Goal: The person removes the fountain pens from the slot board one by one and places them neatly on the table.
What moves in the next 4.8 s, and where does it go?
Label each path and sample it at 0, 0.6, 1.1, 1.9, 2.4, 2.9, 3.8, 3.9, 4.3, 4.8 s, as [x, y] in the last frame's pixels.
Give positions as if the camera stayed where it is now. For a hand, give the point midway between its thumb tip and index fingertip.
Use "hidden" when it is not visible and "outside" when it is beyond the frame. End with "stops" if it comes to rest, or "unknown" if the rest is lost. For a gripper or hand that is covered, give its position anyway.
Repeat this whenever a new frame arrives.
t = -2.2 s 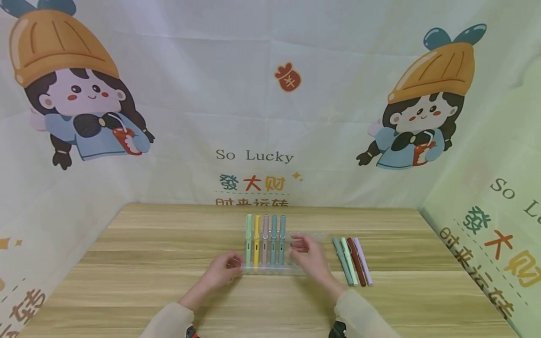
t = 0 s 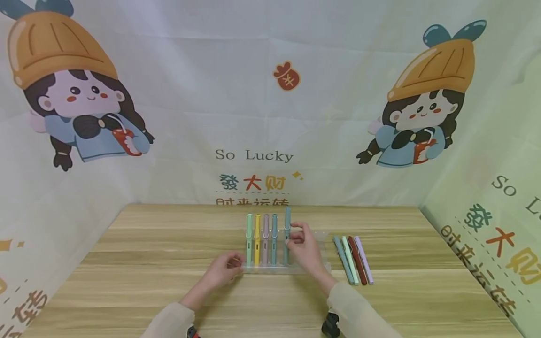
blue fountain pen: [287, 236] [302, 240] [321, 240] [349, 241] [367, 247] [373, 253] [372, 260] stops
right hand: [281, 228] [295, 233] [312, 233] [339, 233] [353, 235] [358, 242] [357, 249] [357, 249] [356, 247] [349, 238]

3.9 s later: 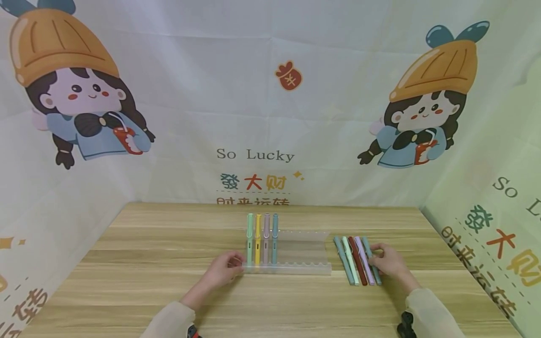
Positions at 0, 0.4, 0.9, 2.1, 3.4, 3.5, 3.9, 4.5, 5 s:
right hand: [357, 249] [357, 248] [349, 239] [306, 242] [277, 233] [276, 233] [272, 234] stops

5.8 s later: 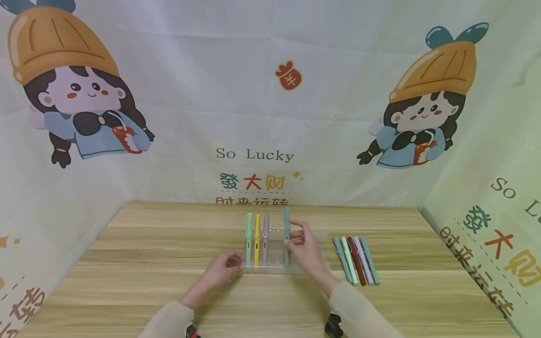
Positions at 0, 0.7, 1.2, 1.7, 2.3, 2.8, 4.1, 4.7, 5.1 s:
teal fountain pen: [287, 236] [311, 241] [330, 242] [351, 248] [374, 255] [380, 259] stops
right hand: [281, 227] [301, 230] [320, 233] [339, 237] [359, 244] [364, 247] [364, 245] [346, 242] [330, 244]

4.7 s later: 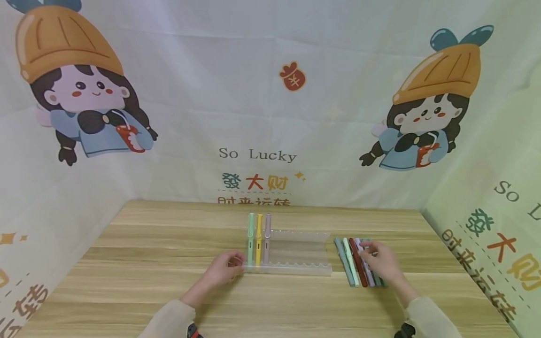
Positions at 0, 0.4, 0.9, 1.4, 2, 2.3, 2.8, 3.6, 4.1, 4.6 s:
mauve fountain pen: [267, 238] [267, 238] [267, 238] [267, 238] [267, 238] [267, 238] [267, 239] [269, 234] [277, 235] [290, 239]
right hand: [348, 243] [332, 245] [310, 247] [291, 244] [273, 236] [267, 235] [263, 233] [265, 227] [272, 225] [284, 228]

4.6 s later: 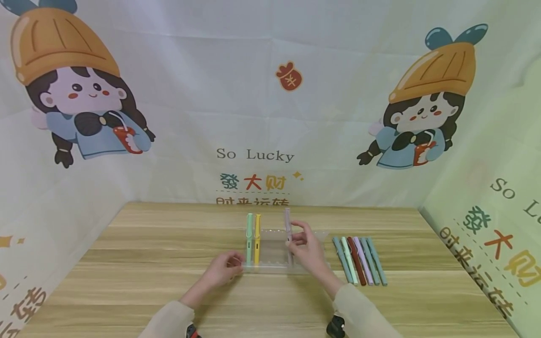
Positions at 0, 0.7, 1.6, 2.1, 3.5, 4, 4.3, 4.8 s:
mauve fountain pen: [288, 238] [308, 244] [344, 247] [363, 253] [389, 264] [388, 262] stops
right hand: [282, 228] [300, 234] [332, 237] [350, 241] [374, 252] [372, 251] stops

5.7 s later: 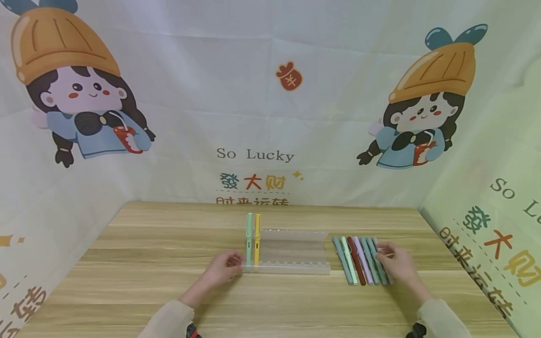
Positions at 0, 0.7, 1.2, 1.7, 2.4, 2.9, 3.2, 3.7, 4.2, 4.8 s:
right hand: [362, 244] [338, 245] [322, 247] [309, 247] [289, 241] [274, 235] [266, 233] [257, 232] stops

